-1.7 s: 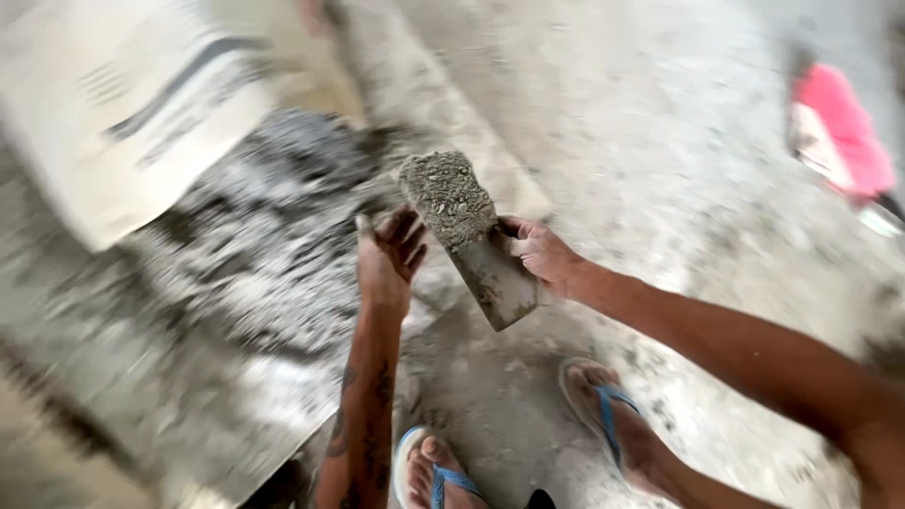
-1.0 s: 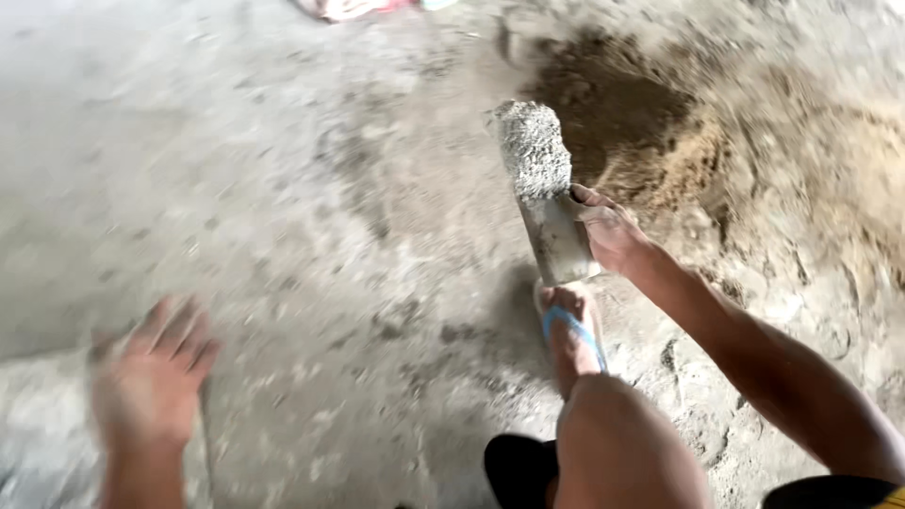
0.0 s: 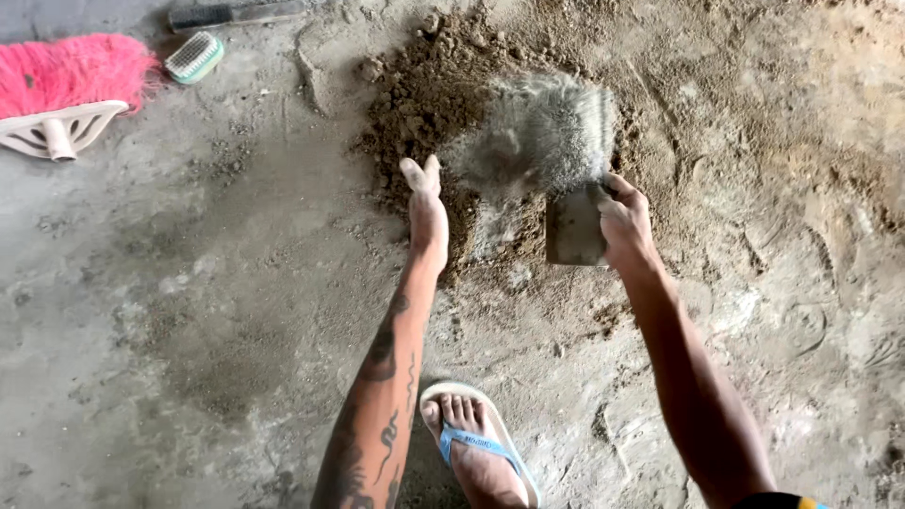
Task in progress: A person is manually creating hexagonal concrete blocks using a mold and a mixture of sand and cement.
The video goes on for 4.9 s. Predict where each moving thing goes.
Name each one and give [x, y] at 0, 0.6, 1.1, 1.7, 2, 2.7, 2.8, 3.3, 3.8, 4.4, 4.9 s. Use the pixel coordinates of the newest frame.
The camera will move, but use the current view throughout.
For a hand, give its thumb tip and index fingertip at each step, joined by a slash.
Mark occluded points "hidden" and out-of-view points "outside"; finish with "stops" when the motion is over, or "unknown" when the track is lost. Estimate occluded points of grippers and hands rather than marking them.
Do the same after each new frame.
rectangular metal trowel blade: [580, 195] [489, 168] outside outside outside outside outside [210, 496] [516, 161] [497, 149] [627, 282]
left hand: [405, 162]/[433, 155] [326, 238]/[319, 201] outside outside outside outside outside outside [233, 252]/[256, 231] [277, 148]/[265, 145] [303, 228]/[338, 231]
right hand: [583, 195]/[576, 189] [534, 183]/[546, 198] outside outside outside outside outside [203, 481]/[201, 475] [549, 199]/[535, 196] [545, 168]/[539, 173] [618, 273]/[617, 272]

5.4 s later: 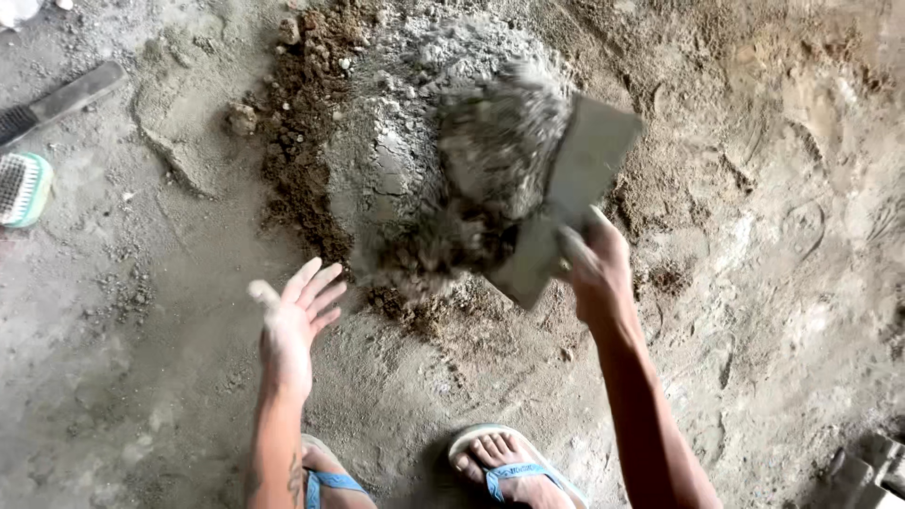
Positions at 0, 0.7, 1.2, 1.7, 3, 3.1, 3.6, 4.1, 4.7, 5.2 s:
rectangular metal trowel blade: [568, 198] [566, 170] [545, 114] [526, 159] [252, 255] [225, 262] [346, 196] [422, 212] [458, 229] [500, 211]
left hand: [243, 292]/[320, 259] [222, 262]/[312, 233] [281, 230]/[354, 216] [310, 218]/[385, 211] [241, 270]/[245, 268] [236, 268]/[239, 266] [310, 254]/[311, 233] [402, 286]/[402, 262] [435, 279]/[439, 262] [475, 253]/[481, 241]
right hand: [550, 231]/[548, 223] [577, 180]/[577, 164] [577, 170]/[572, 154] [516, 210]/[517, 192] [500, 285]/[490, 264] [537, 327]/[526, 311] [482, 295]/[472, 281] [514, 294]/[509, 285] [549, 311]/[545, 303] [580, 283]/[567, 276]

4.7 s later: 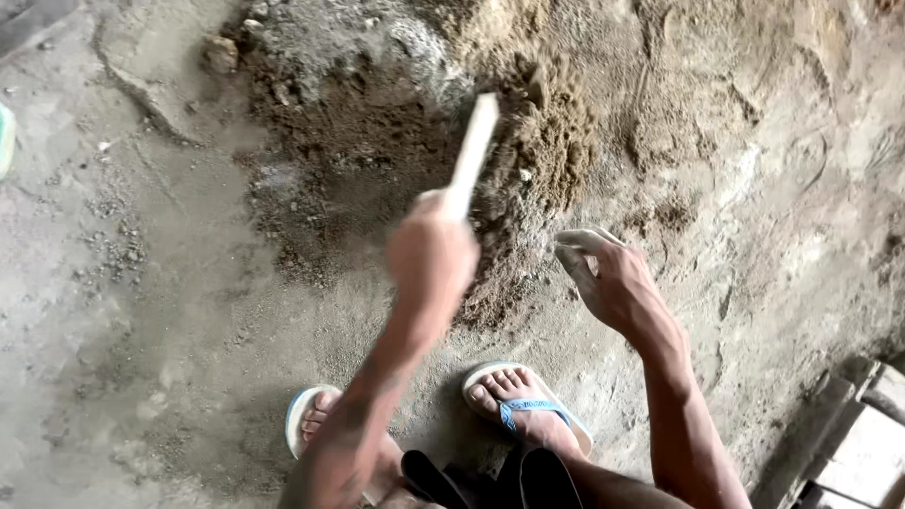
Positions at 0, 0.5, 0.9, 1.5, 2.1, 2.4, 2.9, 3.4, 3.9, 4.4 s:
rectangular metal trowel blade: [465, 170] [508, 150] [461, 255] [425, 290] [582, 181] [643, 297] [724, 127] [645, 140] [576, 152] [317, 68]
left hand: [444, 223]/[446, 206] [483, 195]/[488, 183] [454, 256]/[450, 246] [428, 287]/[427, 279] [627, 209]/[626, 199] [572, 219]/[604, 153] [487, 227]/[477, 166] [426, 265]/[407, 219] [515, 192]/[537, 120] [312, 72]/[317, 54]
right hand: [562, 249]/[557, 243] [592, 220]/[577, 215] [608, 273]/[601, 267] [623, 294]/[610, 288] [638, 236]/[648, 203] [636, 293]/[629, 296] [711, 144]/[707, 130] [635, 161]/[620, 148] [617, 166]/[585, 160] [569, 217]/[561, 197]

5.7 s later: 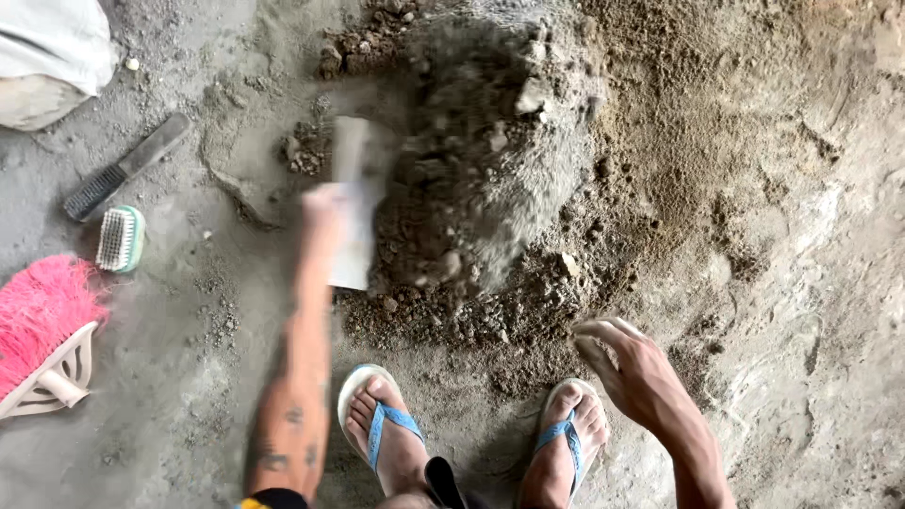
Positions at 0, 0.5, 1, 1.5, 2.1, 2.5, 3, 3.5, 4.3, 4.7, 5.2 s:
rectangular metal trowel blade: [353, 204] [432, 182] [591, 175] [457, 306] [457, 347] [577, 219] [589, 249] [725, 413] [681, 134] [858, 210] [650, 154]
left hand: [344, 194]/[359, 182] [403, 203]/[405, 184] [552, 229]/[558, 219] [444, 302]/[435, 288] [459, 350]/[448, 332] [596, 259]/[582, 233] [605, 256]/[602, 242] [626, 301]/[644, 255] [493, 220]/[492, 193] [499, 220]/[500, 195] [496, 231]/[498, 214]
right hand: [580, 347]/[570, 333] [592, 344]/[584, 331] [600, 342]/[596, 329] [615, 357]/[611, 350] [656, 387]/[651, 375] [673, 393]/[665, 382] [704, 354]/[764, 317] [700, 415]/[706, 408] [695, 211]/[678, 191] [841, 247]/[848, 229] [691, 223]/[676, 210]

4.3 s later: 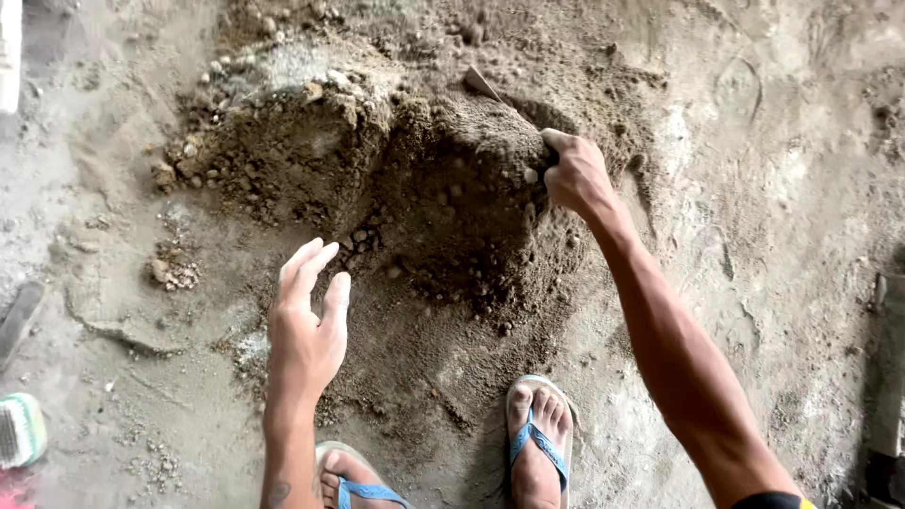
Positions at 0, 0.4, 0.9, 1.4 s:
rectangular metal trowel blade: [518, 113] [689, 124] [495, 142] [525, 196]
left hand: [343, 272]/[340, 244] [355, 268]/[355, 241] [362, 277]/[365, 257] [341, 275]/[348, 257]
right hand: [560, 176]/[538, 164] [690, 162]/[690, 144] [557, 190]/[539, 183] [533, 250]/[518, 226]

